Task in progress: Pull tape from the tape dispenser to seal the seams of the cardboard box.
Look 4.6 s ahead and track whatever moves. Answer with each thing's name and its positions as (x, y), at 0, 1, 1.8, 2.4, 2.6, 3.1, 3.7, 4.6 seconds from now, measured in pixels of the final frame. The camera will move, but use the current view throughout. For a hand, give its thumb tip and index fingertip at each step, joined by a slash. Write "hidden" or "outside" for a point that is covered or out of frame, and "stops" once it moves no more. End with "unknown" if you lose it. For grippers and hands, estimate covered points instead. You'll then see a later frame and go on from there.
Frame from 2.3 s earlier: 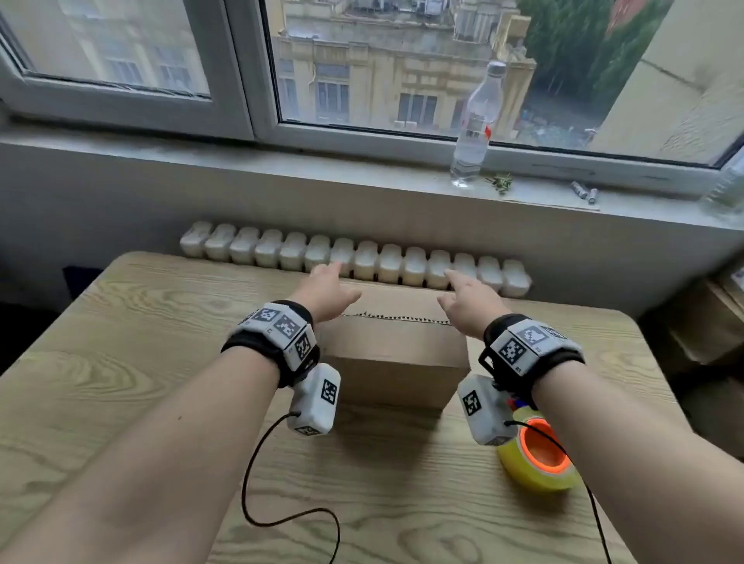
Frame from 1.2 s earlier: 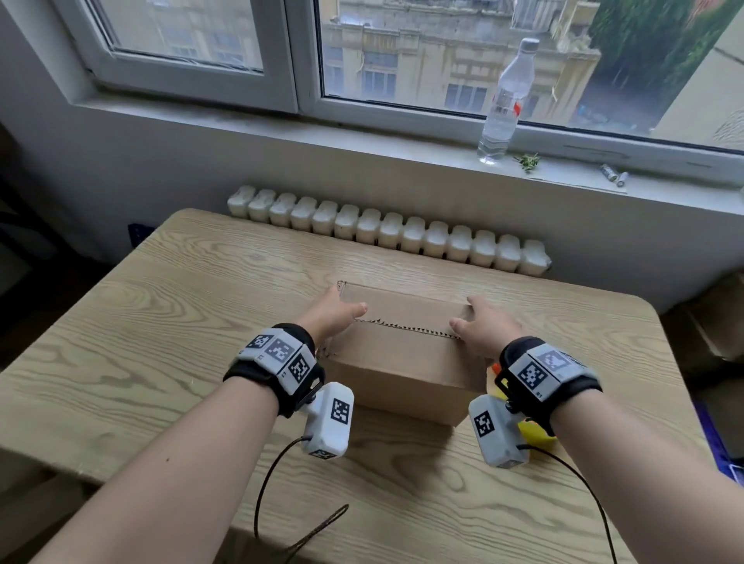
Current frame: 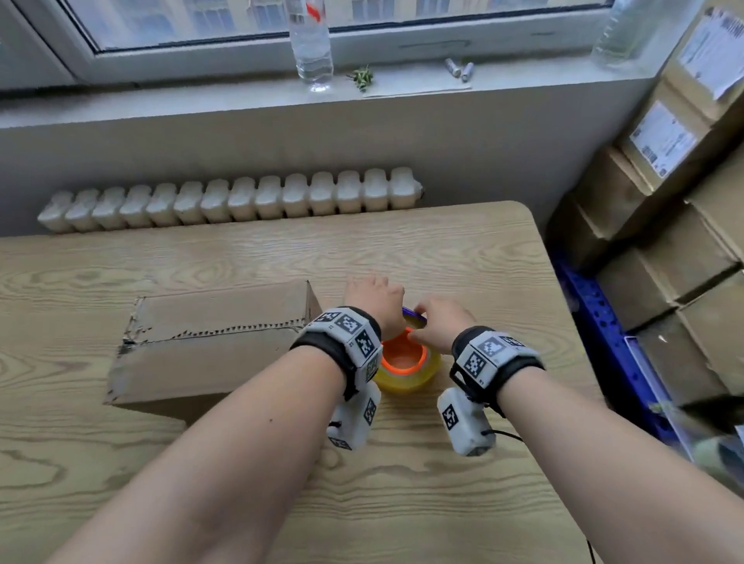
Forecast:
blue and orange tape dispenser with tape roll: (406, 352) (407, 294) (205, 261) (104, 278) (90, 281) (138, 298) (170, 315) (181, 319)
left hand: (401, 314)/(397, 292) (322, 231)/(323, 241) (114, 243)/(116, 258) (61, 292)/(50, 297) (63, 297)/(39, 297) (50, 323)/(39, 329) (109, 335)/(119, 337) (149, 349)/(152, 359)
right hand: (409, 335)/(417, 324) (424, 299)/(425, 272) (225, 266)/(217, 217) (112, 288)/(95, 227) (92, 291)/(65, 226) (132, 311)/(81, 248) (164, 327)/(125, 271) (168, 331)/(134, 275)

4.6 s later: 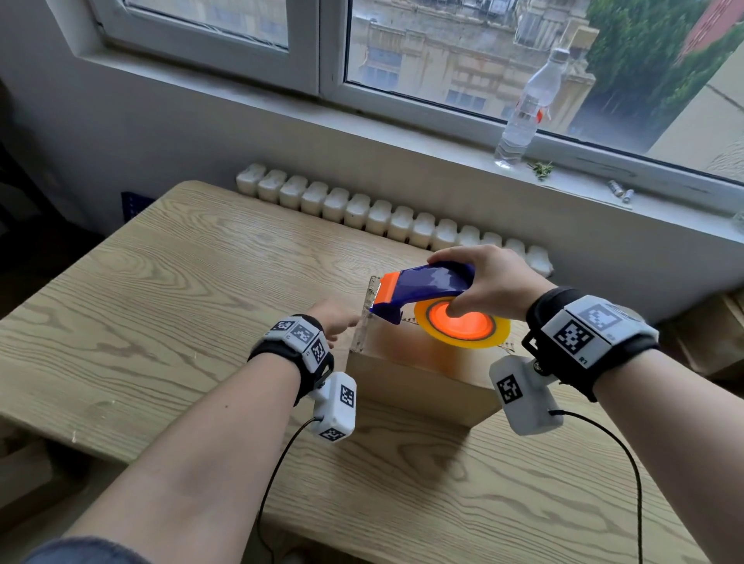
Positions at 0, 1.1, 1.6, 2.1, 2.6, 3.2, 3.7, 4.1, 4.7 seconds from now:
brown cardboard box: (423, 358) (435, 362) (446, 365) (451, 366) (454, 370) (459, 364) (457, 364) (462, 363) (452, 361)
blue and orange tape dispenser with tape roll: (449, 303) (470, 311) (481, 314) (484, 316) (491, 322) (548, 335) (532, 331) stops
left hand: (358, 315)/(351, 324) (388, 356)/(391, 271) (386, 374)/(399, 277) (406, 371)/(400, 278) (407, 370)/(402, 276) (408, 371)/(401, 279) (407, 371)/(400, 278) (475, 369)/(449, 299) (428, 317)/(426, 282)
right hand: (450, 309)/(426, 259) (471, 317)/(449, 267) (482, 321)/(460, 271) (491, 327)/(466, 275) (506, 337)/(474, 281) (577, 348)/(523, 294) (556, 334)/(502, 293) (553, 333)/(504, 290) (548, 332)/(506, 287)

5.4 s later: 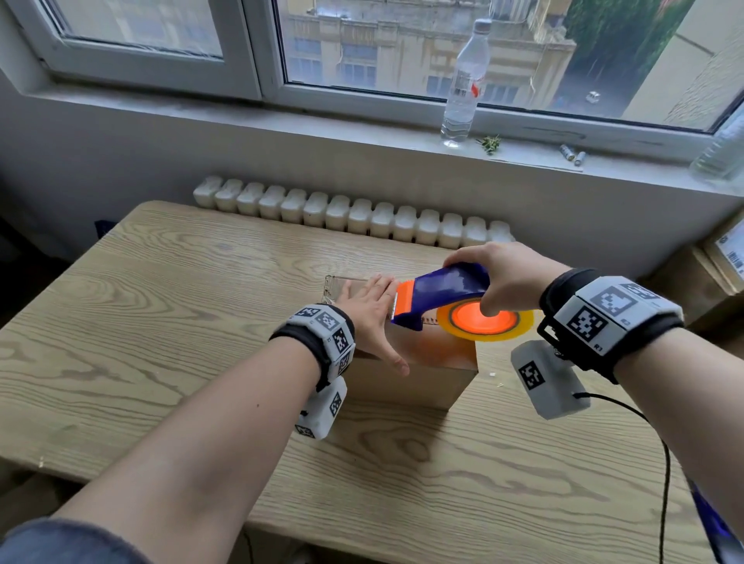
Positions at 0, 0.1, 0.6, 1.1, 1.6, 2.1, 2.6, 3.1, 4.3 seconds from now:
brown cardboard box: (400, 347) (401, 347) (402, 343) (405, 340) (405, 339) (411, 338) (405, 333) (405, 326) (395, 325)
blue and orange tape dispenser with tape roll: (467, 302) (470, 304) (526, 317) (523, 322) (525, 324) (581, 339) (569, 338) (571, 349) (543, 380)
left hand: (406, 371)/(396, 277) (407, 370)/(397, 278) (405, 370)/(396, 280) (462, 376)/(447, 282) (458, 372)/(449, 278) (460, 375)/(453, 281) (495, 339)/(478, 282) (500, 345)/(500, 291) (489, 328)/(496, 287)
right hand: (488, 306)/(443, 264) (499, 308)/(448, 262) (570, 326)/(511, 276) (554, 325)/(509, 292) (552, 326)/(512, 299) (614, 338)/(562, 308) (597, 331)/(552, 305) (608, 372)/(574, 332) (562, 366)/(545, 367)

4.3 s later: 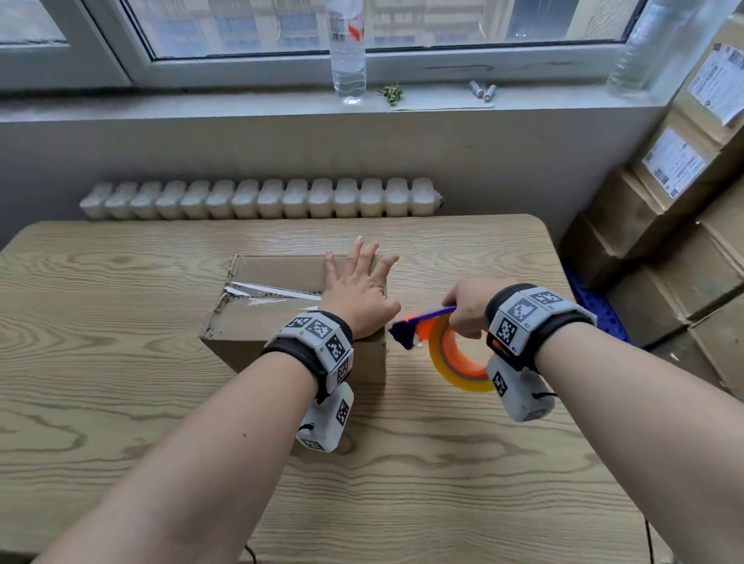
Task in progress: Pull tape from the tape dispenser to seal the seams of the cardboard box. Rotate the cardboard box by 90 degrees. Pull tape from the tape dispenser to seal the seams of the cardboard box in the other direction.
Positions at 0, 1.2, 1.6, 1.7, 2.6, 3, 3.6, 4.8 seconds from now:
brown cardboard box: (298, 314) (305, 303) (328, 305) stops
blue and orange tape dispenser with tape roll: (453, 345) (393, 210) (350, 227) (350, 234) (290, 304) (313, 342) (321, 350) (328, 348)
left hand: (392, 299)/(397, 251) (250, 277)/(219, 282) (277, 281)/(248, 318) (258, 246)/(247, 289) (235, 280)/(223, 289) (227, 318)/(206, 336) (239, 320)/(220, 344) (270, 324)/(256, 342)
right hand: (469, 326)/(457, 330) (407, 206)/(415, 170) (367, 221)/(350, 181) (369, 226)/(345, 189) (309, 315)/(281, 241) (330, 352)/(292, 291) (333, 360)/(299, 297) (336, 353)/(302, 295)

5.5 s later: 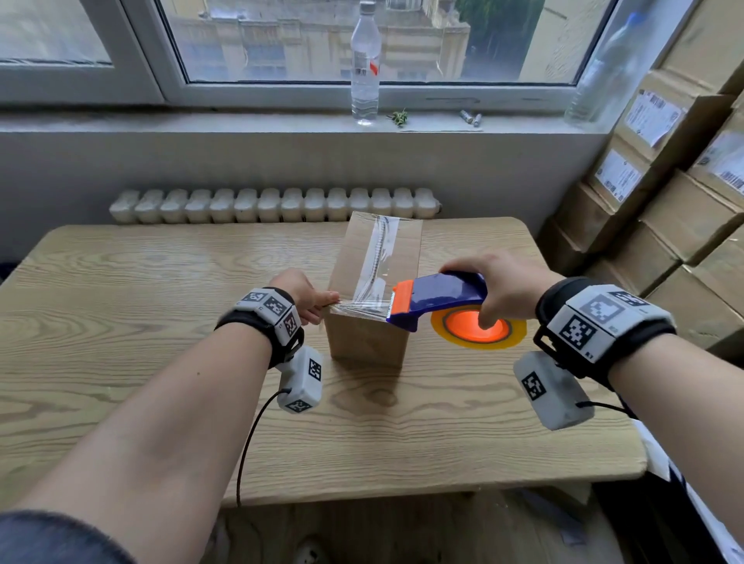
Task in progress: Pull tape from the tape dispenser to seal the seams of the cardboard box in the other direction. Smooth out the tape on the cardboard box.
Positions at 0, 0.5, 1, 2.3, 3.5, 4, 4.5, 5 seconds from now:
blue and orange tape dispenser with tape roll: (463, 309) (463, 309) (465, 312) (505, 338) (475, 335) (447, 350) stops
left hand: (342, 292)/(324, 310) (389, 309)/(325, 259) (388, 310)/(326, 260) (401, 307)/(332, 264) (400, 306)/(334, 264) (356, 287)/(334, 253) (371, 314)/(362, 266) (349, 314)/(362, 263)
right hand: (483, 325)/(440, 272) (482, 318)/(436, 275) (484, 325)/(443, 283) (526, 336)/(483, 307) (493, 336)/(494, 331) (465, 312)/(458, 302) (374, 313)/(384, 275) (394, 321)/(390, 284)

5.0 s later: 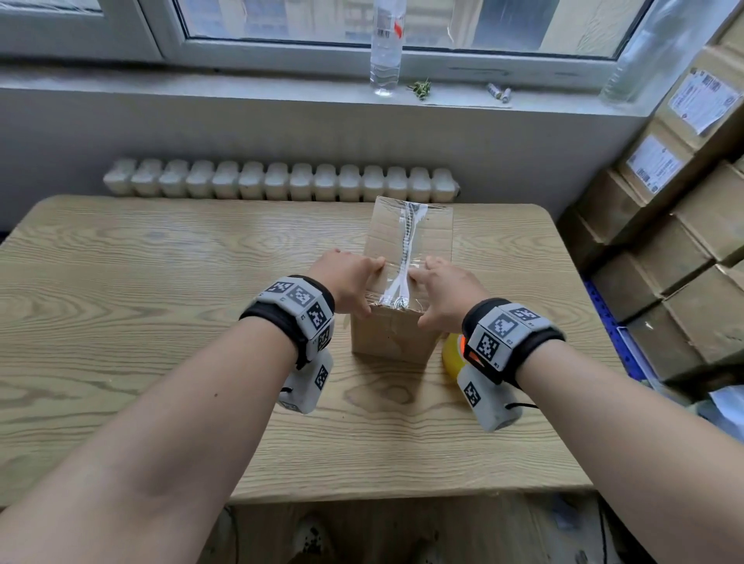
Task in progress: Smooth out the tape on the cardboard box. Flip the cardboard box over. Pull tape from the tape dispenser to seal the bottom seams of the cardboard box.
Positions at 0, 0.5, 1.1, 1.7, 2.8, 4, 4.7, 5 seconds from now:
brown cardboard box: (403, 279) (404, 280) (401, 279) (381, 266) (363, 238) (370, 219) stops
blue and orange tape dispenser with tape roll: (457, 352) (457, 352) (457, 352) (457, 352) (457, 352) (457, 352) (499, 292) (503, 236)
left hand: (370, 309)/(384, 253) (357, 324)/(380, 257) (354, 316)/(379, 258) (374, 288)/(343, 261) (314, 229)/(282, 225) (463, 291)/(446, 283) (474, 237)/(458, 252) (443, 188)/(444, 215)
right hand: (418, 319)/(414, 277) (446, 331)/(413, 267) (419, 326)/(412, 270) (421, 258)/(433, 222) (407, 222)/(428, 231) (489, 325)/(492, 312) (503, 287)/(502, 269) (512, 238)/(512, 206)

